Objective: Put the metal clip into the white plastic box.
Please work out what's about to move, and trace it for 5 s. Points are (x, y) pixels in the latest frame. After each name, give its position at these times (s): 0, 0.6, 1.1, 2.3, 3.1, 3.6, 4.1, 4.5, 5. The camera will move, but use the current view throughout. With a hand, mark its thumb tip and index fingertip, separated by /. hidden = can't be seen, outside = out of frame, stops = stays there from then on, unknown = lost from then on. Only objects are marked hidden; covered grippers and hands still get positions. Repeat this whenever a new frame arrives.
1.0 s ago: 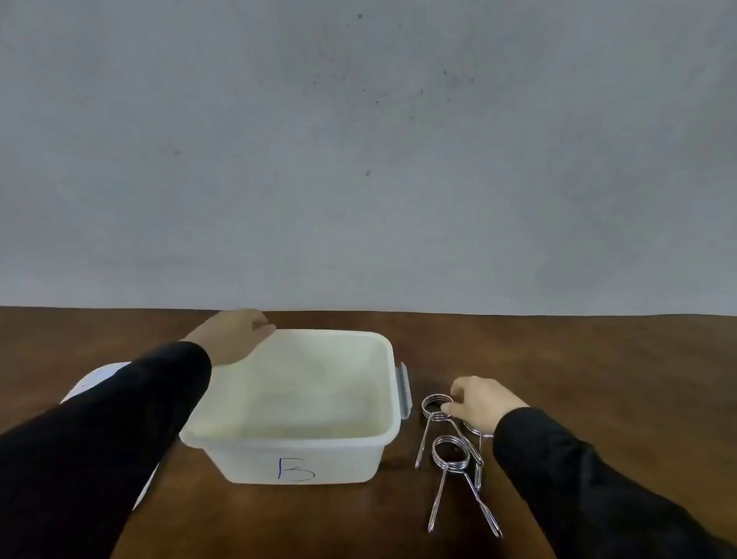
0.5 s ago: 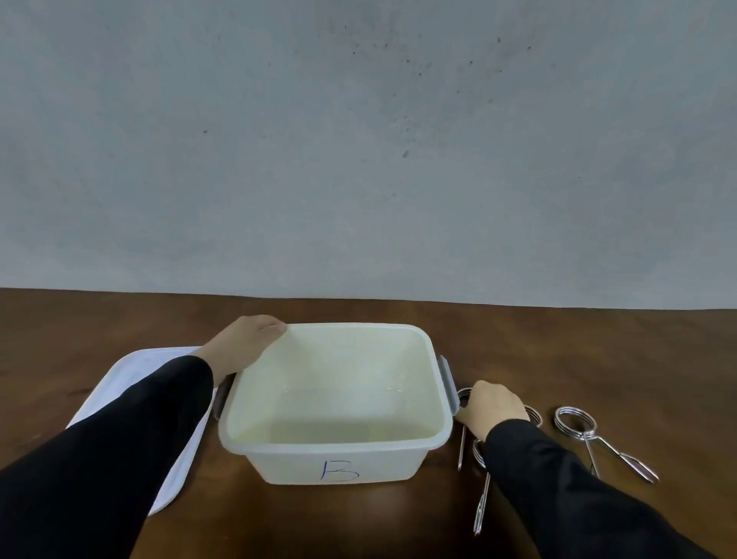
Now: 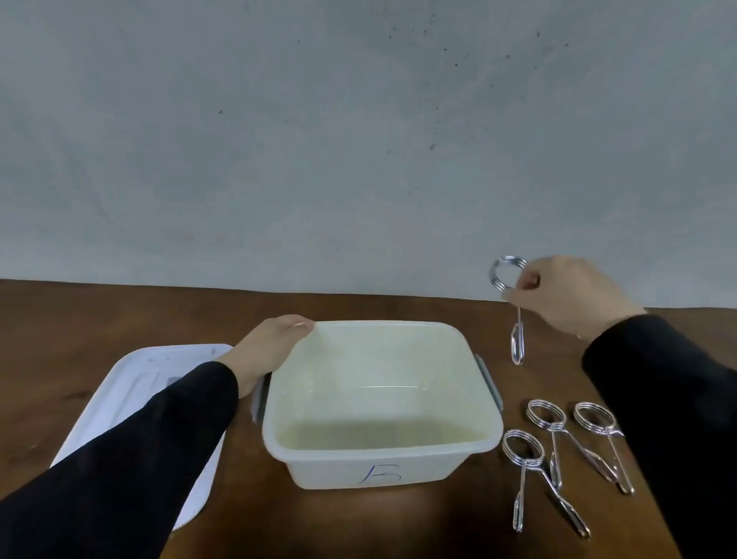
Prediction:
metal spring clip: (517, 295) (315, 412) (321, 418) stops
metal spring clip: (608, 433) (608, 433) (608, 433) (367, 371) (319, 413) (326, 408) stops
metal spring clip: (557, 431) (557, 431) (557, 431) (557, 431) (557, 431) (557, 431) (550, 431) (537, 301) (417, 393)
right hand: (505, 293)/(524, 305) (310, 418)/(316, 394) (378, 304)/(392, 327) (354, 370)/(364, 378) (298, 406)/(309, 390) (497, 322)/(500, 331) (536, 420)/(551, 420) (520, 295)/(541, 310) (402, 375)/(420, 375)

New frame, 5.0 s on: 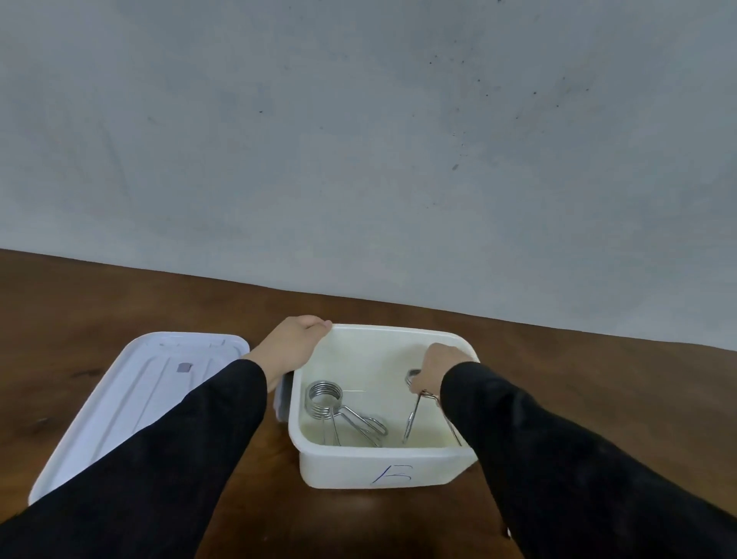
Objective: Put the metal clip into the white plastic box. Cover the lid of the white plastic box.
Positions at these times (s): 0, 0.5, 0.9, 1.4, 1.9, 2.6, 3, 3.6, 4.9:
metal spring clip: (425, 398) (418, 413) (420, 416) (420, 416) (420, 416) (420, 416) (420, 416) (420, 416) hidden
metal spring clip: (531, 480) (531, 480) (531, 480) (527, 476) (452, 338) (420, 407) (421, 411) (421, 411) hidden
white plastic box lid: (140, 409) (140, 409) (140, 409) (140, 409) (140, 409) (140, 409) (140, 409) (157, 414) (389, 383)
left hand: (329, 319)/(334, 330) (327, 318)/(332, 327) (329, 318)/(333, 327) (332, 320)/(339, 332) (330, 320)/(334, 330) (329, 318)/(333, 328) (321, 311)/(325, 318) (224, 491)/(209, 497) (318, 356)/(319, 355)
right hand: (413, 379)/(429, 380) (401, 380)/(417, 377) (515, 416)/(525, 426) (514, 467)/(527, 469) (437, 322)/(458, 340) (410, 393)/(424, 384) (388, 348)/(413, 373) (332, 457)/(335, 452) (472, 363)/(467, 362)

